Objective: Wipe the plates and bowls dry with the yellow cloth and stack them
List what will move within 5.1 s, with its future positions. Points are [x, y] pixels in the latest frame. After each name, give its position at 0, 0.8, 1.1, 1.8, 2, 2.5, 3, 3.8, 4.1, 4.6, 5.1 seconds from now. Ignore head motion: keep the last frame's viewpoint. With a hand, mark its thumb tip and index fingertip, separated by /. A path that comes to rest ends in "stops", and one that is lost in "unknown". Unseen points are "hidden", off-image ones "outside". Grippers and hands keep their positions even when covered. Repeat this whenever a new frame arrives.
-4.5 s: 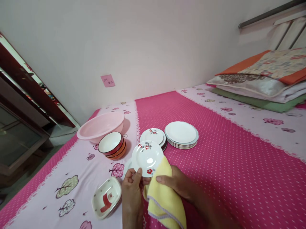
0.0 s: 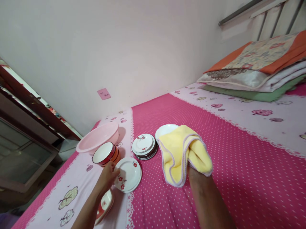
yellow cloth: hidden [170, 155] [153, 165] [147, 178] [143, 179] [158, 169] [142, 180] [164, 166] [156, 176] [163, 185] [146, 178]
small white plate with red flowers: [127, 174] [144, 163] [139, 169] [141, 174] [139, 174] [134, 174] [142, 181] [136, 178] [145, 185] [150, 191] [132, 172]
left hand: [119, 170]/[115, 169] [129, 162]/[135, 154] [126, 168]/[133, 156] [136, 168]/[147, 159] [135, 168]/[142, 159] [121, 168]/[130, 158] [136, 169]/[139, 163] [125, 168]/[131, 161] [135, 168]/[141, 164] [147, 170]/[153, 172] [120, 168]/[131, 165]

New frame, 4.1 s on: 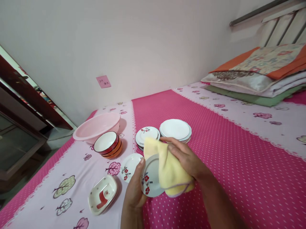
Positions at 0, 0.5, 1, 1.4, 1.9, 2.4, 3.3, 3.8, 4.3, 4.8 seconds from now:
yellow cloth: [169, 167] [175, 175] [158, 168] [172, 173] [158, 168] [172, 175] [152, 172] [167, 167] [167, 171] [166, 172]
small white plate with red flowers: [156, 175] [161, 181] [142, 161] [156, 174] [142, 164] [155, 177] [134, 159] [145, 157] [136, 153] [143, 150]
left hand: [145, 158]/[150, 155] [159, 160]/[162, 163] [129, 157]/[137, 155] [147, 158]/[149, 160] [131, 156]/[134, 158] [142, 157]/[141, 170] [120, 162]/[126, 167] [139, 159]/[137, 167] [133, 160]/[129, 165] [138, 156]/[136, 160]
right hand: [168, 146]/[160, 140] [159, 163]/[155, 157] [152, 157]/[148, 150] [159, 163]/[154, 154] [152, 160]/[147, 152] [159, 165]/[154, 158] [145, 160]/[141, 158] [159, 161]/[158, 158] [165, 164]/[168, 156] [165, 159]/[166, 157]

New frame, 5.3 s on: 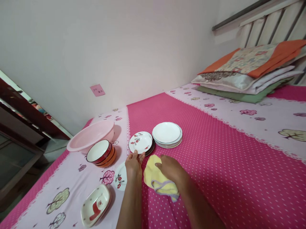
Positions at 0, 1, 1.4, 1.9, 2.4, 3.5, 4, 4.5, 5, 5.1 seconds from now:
yellow cloth: [159, 177] [159, 176] [159, 177] [159, 176] [159, 175] [142, 170] [136, 179] [149, 177] [144, 167] [150, 167]
small white plate with red flowers: [122, 177] [122, 177] [122, 177] [126, 173] hidden [127, 177] [125, 176] [124, 175] [131, 175] [133, 175]
left hand: [136, 150]/[136, 152] [132, 144]/[133, 145] [120, 163]/[119, 165] [117, 169]/[116, 170] unknown
right hand: [157, 164]/[159, 161] [157, 163]/[159, 160] [156, 164]/[158, 161] [155, 165]/[158, 160] [157, 161]/[157, 158] [139, 176]/[133, 165] [131, 181]/[126, 186] [150, 167]/[144, 165] [142, 162]/[137, 163] [149, 160]/[144, 162]

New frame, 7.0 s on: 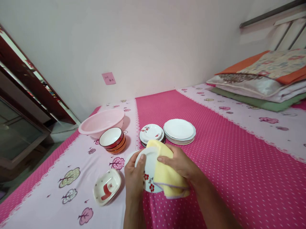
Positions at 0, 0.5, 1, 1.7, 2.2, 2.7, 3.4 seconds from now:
yellow cloth: [169, 169] [167, 166] [169, 168] [178, 172] [169, 164] [168, 179] [169, 178]
small white plate with red flowers: [151, 170] [150, 162] [150, 167] [159, 171] [152, 157] [144, 153] [146, 143]
left hand: [146, 153]/[145, 150] [139, 152]/[140, 153] [143, 152]/[145, 153] [149, 157]/[148, 163] [142, 152]/[142, 157] [133, 155]/[134, 161] [139, 148]/[137, 152]
right hand: [156, 158]/[155, 149] [157, 155]/[155, 147] [158, 158]/[154, 148] [165, 162]/[161, 155] [162, 149]/[158, 144] [157, 167]/[153, 163] [165, 165]/[167, 161]

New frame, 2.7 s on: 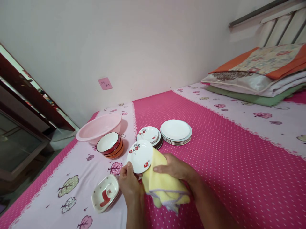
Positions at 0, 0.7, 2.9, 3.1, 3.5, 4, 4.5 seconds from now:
yellow cloth: [164, 182] [167, 180] [167, 180] [172, 167] [162, 164] [153, 163] [153, 183]
small white plate with red flowers: [141, 156] [143, 146] [148, 134] stops
small white plate with red flowers: [125, 166] [125, 166] hidden hidden [149, 164] [143, 165] [134, 167]
left hand: [130, 160]/[132, 166] [136, 152]/[134, 156] unknown
right hand: [153, 170]/[149, 167] [163, 167]/[165, 163] [163, 165]/[165, 160] [170, 149]/[171, 148] [156, 154]/[155, 149] [149, 161]/[146, 157] [152, 171]/[147, 170]

